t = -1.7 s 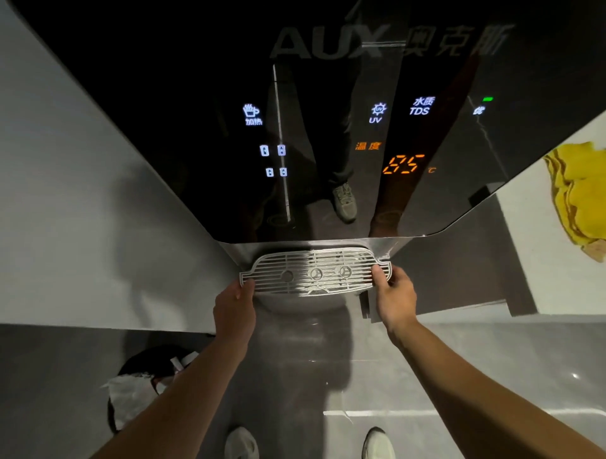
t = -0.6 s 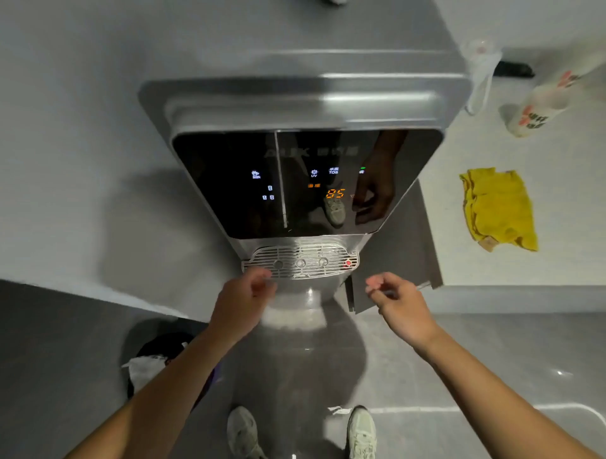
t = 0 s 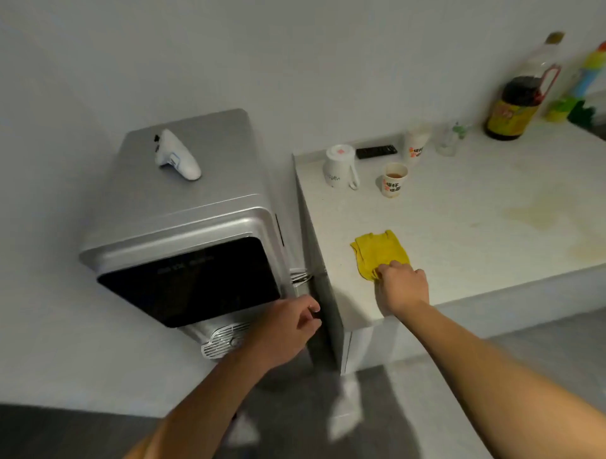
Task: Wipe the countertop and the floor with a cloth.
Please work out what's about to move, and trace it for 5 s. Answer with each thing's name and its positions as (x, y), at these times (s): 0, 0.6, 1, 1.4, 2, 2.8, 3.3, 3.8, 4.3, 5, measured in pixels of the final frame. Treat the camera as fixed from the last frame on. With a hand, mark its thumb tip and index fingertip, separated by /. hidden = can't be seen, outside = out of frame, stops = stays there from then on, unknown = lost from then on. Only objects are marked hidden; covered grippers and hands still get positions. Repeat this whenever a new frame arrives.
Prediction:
yellow cloth: (380, 254) (491, 269) outside (567, 197) (571, 218) (515, 176) (499, 179) (544, 209) (581, 224) (569, 273)
left hand: (317, 322)/(319, 313) (434, 255)/(421, 228) (482, 228)/(441, 202) (480, 236)/(441, 209) (478, 235)/(441, 210) (480, 235)/(441, 206) (480, 235)/(440, 207) (478, 235)/(442, 206) (479, 234)/(443, 205) (482, 229)/(443, 205)
right hand: (383, 281)/(382, 277) (542, 229)/(529, 235) outside (605, 186)/(594, 183) (588, 197)/(601, 198) (533, 174)/(506, 151) (507, 174)/(489, 168) (573, 206)/(543, 197) outside/(576, 201) (563, 260)/(581, 237)

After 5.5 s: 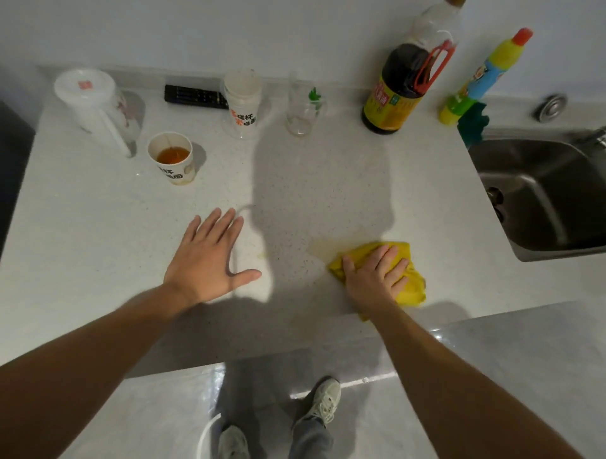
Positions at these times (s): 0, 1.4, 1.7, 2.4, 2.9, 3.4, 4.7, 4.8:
yellow cloth: (382, 274) (345, 278) (371, 215) (366, 194) (384, 163) (329, 208) (320, 269) (335, 279)
left hand: (259, 269)/(238, 215) (259, 270)/(238, 217) (261, 268)/(238, 214) (261, 271)/(239, 216) (262, 269)/(239, 218) (262, 271)/(239, 216) (186, 318)/(154, 258) (186, 318)/(155, 258)
right hand: (343, 257)/(386, 247) (310, 242)/(361, 254) (330, 214)/(365, 194) (341, 183)/(361, 167) (356, 159)/(365, 138) (300, 227)/(296, 195) (311, 289)/(292, 256) (323, 304)/(310, 269)

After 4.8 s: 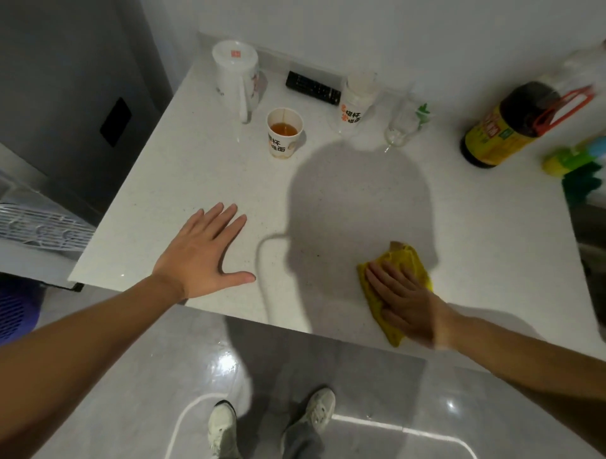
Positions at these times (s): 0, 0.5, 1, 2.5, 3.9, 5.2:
yellow cloth: (396, 288) (323, 302) (400, 238) (250, 392) (41, 430) (144, 392)
left hand: (254, 273)/(242, 214) (253, 268)/(240, 213) (248, 262)/(240, 214) (69, 431)/(76, 424) outside (69, 387)/(79, 349)
right hand: (377, 307)/(372, 271) (286, 288)/(319, 282) (377, 211)/(412, 214) (247, 376)/(260, 380) (37, 431)/(44, 428) (130, 396)/(153, 380)

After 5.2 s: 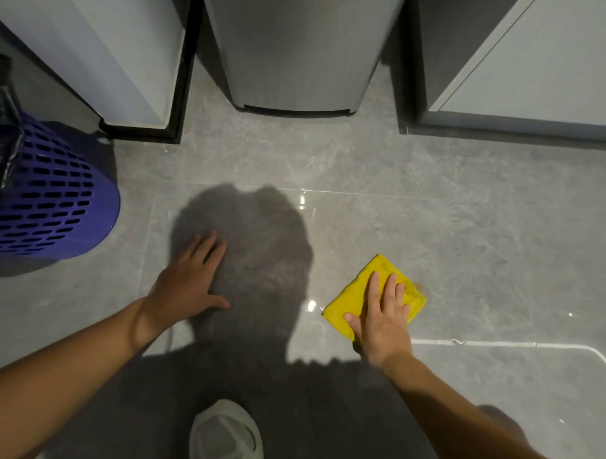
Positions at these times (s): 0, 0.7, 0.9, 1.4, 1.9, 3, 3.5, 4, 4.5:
yellow cloth: (374, 299) (337, 189) (306, 175) (309, 227) (308, 297) (277, 248) (349, 307) (299, 177) (207, 212)
left hand: (232, 309)/(222, 238) (234, 302)/(204, 229) (233, 304)/(203, 230) (226, 309)/(203, 232) (217, 324)/(179, 250) (207, 335)/(163, 263) (211, 334)/(164, 264) (203, 348)/(162, 277) (194, 341)/(162, 274)
right hand: (347, 310)/(380, 276) (320, 218)/(323, 160) (311, 207)/(278, 149) (347, 247)/(275, 227) (263, 313)/(318, 267) (321, 257)/(248, 261) (310, 327)/(352, 267) (286, 214)/(283, 149) (254, 221)/(170, 222)

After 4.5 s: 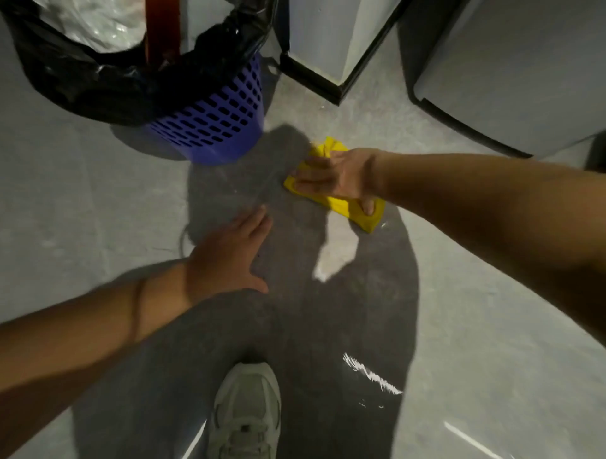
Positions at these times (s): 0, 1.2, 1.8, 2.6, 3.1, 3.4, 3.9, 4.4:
yellow cloth: (335, 185) (358, 242) (336, 178) (356, 336) hidden hidden hidden hidden
left hand: (265, 300)/(265, 221) (259, 308)/(247, 227) (257, 307)/(251, 227) (267, 314)/(259, 259) unknown
right hand: (375, 218)/(296, 176) (309, 231)/(389, 217) (341, 214)/(308, 161) (362, 346)/(364, 320) unknown

